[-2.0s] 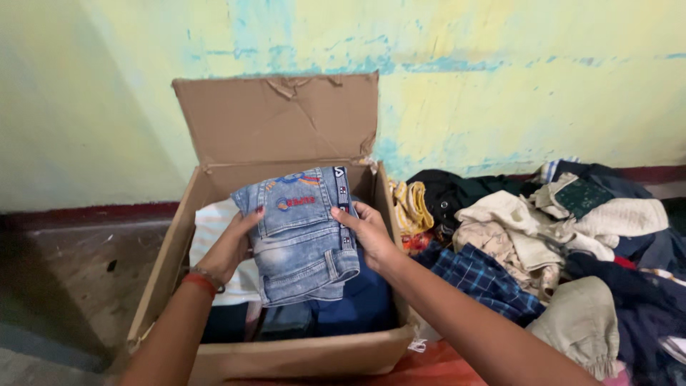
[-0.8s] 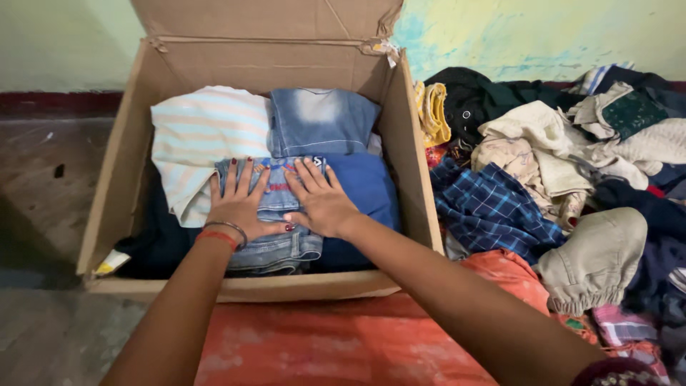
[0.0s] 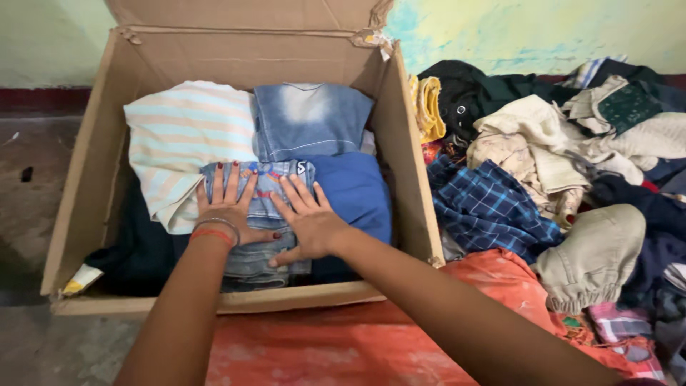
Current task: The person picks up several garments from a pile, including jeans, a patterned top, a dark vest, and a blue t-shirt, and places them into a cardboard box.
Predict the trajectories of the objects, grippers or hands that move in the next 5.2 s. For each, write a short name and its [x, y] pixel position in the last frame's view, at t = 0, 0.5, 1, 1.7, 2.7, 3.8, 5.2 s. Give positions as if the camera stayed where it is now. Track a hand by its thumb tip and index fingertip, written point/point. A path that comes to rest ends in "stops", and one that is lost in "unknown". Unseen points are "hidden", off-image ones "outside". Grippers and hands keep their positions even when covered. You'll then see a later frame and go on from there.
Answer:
folded embroidered denim shorts: [263, 220] [260, 219] [268, 208] [239, 198] stops
black dotted vest: [459, 102] [459, 102] [459, 102] [459, 102] [449, 105] [460, 124] [500, 146]
left hand: [275, 242]/[252, 172] [279, 242]/[252, 178] [282, 217]/[260, 182] [432, 99]/[426, 75] [450, 128]/[440, 105] [448, 153]/[444, 124] [462, 58]/[483, 117]
right hand: [276, 269]/[276, 193] [280, 271]/[274, 201] [322, 241]/[309, 213] [442, 125]/[433, 106] [451, 145]/[457, 116] [487, 134]/[476, 125] [598, 76]/[575, 92]

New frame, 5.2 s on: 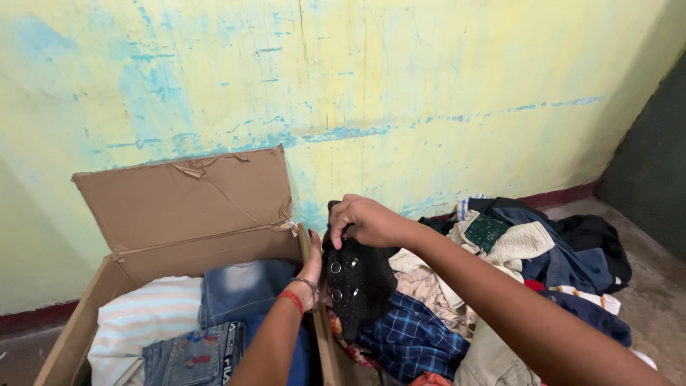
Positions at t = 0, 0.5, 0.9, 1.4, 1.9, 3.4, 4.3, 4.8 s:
black dotted vest: [357, 277] [349, 300] [348, 286] [355, 275] [351, 259] [371, 255] [338, 252] [337, 256]
left hand: [313, 232]/[350, 259] [316, 241]/[322, 244] [314, 229]/[321, 215] [303, 216]/[335, 222] [328, 223]/[324, 240] [332, 228]/[338, 232] [314, 199]/[314, 185] [314, 187]/[319, 184]
right hand: [351, 236]/[338, 247] [354, 268]/[344, 265] [370, 270]/[365, 231] [367, 241]/[361, 239] [380, 237]/[344, 224] [389, 185]/[379, 183] [369, 239]/[383, 215] [359, 230]/[372, 188]

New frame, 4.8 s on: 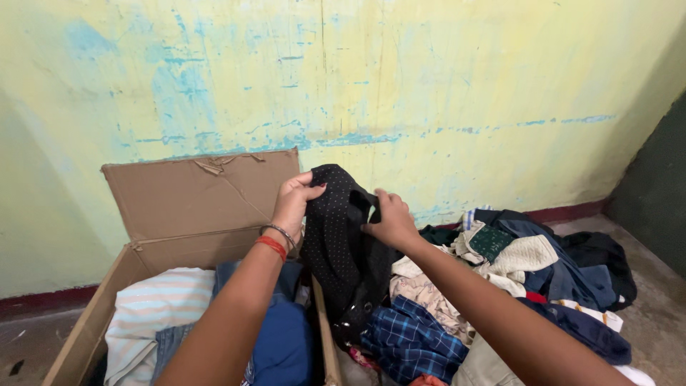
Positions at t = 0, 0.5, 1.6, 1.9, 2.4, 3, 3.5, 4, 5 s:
black dotted vest: [343, 252] [339, 255] [359, 234] [360, 234] [371, 239] [363, 252] [353, 232] [347, 251] [334, 234]
left hand: [324, 186]/[329, 184] [297, 191]/[301, 182] [290, 195]/[283, 196] [293, 191]/[289, 186] [294, 196]/[300, 200] [295, 192]/[299, 205] [316, 181]/[324, 203] [329, 187]/[337, 201] [292, 176]/[301, 177]
right hand: [364, 230]/[378, 191] [386, 225]/[390, 224] [412, 172]/[415, 161] [409, 172]/[409, 161] [409, 184]/[409, 153] [407, 188]/[408, 187] [362, 189]/[371, 183] [337, 190]/[338, 193] [342, 217]/[355, 179]

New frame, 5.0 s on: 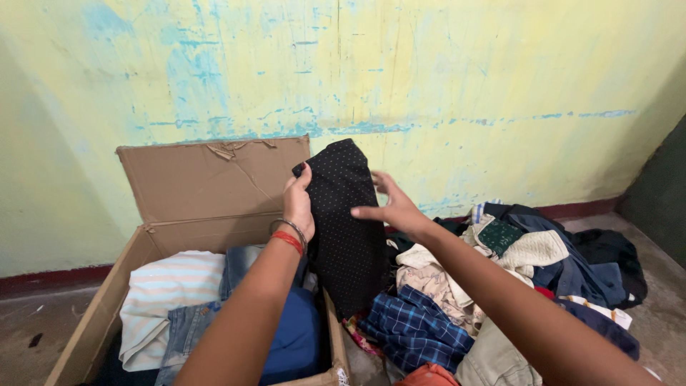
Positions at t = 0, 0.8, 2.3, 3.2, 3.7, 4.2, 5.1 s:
black dotted vest: [345, 225] [367, 244] [352, 263] [333, 244] [338, 222] [311, 224] [289, 238]
left hand: [304, 165]/[313, 167] [343, 223]/[344, 218] [321, 210]/[327, 198] [305, 194]/[311, 185] [326, 234]/[301, 199] [297, 224]/[297, 212] [269, 242]/[272, 234]
right hand: [354, 208]/[368, 170] [361, 191]/[359, 190] [339, 217]/[333, 209] [350, 231]/[348, 224] [346, 202]/[348, 190] [324, 209]/[323, 196] [302, 233]/[306, 224]

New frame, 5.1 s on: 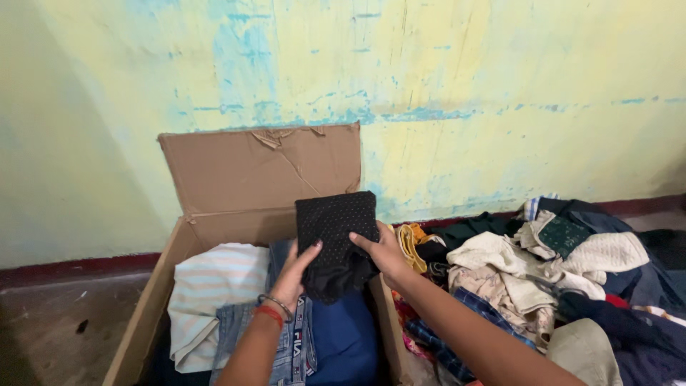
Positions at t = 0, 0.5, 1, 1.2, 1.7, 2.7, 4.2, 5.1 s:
black dotted vest: [337, 241] [336, 260] [333, 261] [331, 262] [332, 267] [333, 269] [342, 275] [342, 275]
left hand: [316, 246]/[317, 235] [328, 277]/[317, 261] [325, 273]/[310, 243] [323, 279]/[318, 252] [327, 283]/[319, 258] [326, 283]/[319, 258] [440, 283]/[426, 258] [455, 301]/[433, 268]
right hand: [353, 236]/[354, 224] [355, 258]/[364, 242] [346, 272]/[361, 238] [331, 281]/[334, 253] [324, 287]/[331, 263] [335, 311]/[331, 274] [448, 282]/[452, 282] [435, 270]/[440, 268]

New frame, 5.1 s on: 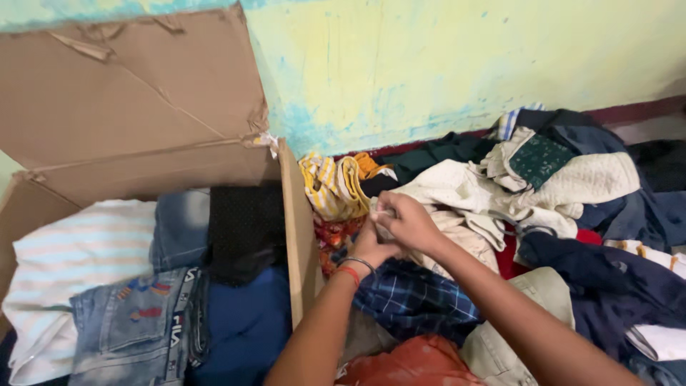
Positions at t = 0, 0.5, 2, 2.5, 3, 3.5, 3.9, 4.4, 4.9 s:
beige printed garment: [445, 241] [372, 207] [368, 207] [361, 270] [370, 267] [375, 226] [364, 219] [335, 247] [367, 216]
left hand: [403, 246]/[380, 208] [331, 155]/[334, 152] [325, 183]/[321, 173] [301, 137]/[302, 145] [328, 140]/[318, 127] [369, 246]/[338, 182] [293, 192]/[300, 190] [288, 146]/[301, 150] [326, 223]/[306, 205]
right hand: [375, 217]/[382, 212] [367, 204]/[385, 154] [400, 91]/[407, 106] [362, 197]/[346, 135] [323, 147]/[323, 125] [360, 56]/[360, 62] [438, 51]/[433, 54] [372, 136]/[367, 146] [407, 9]/outside

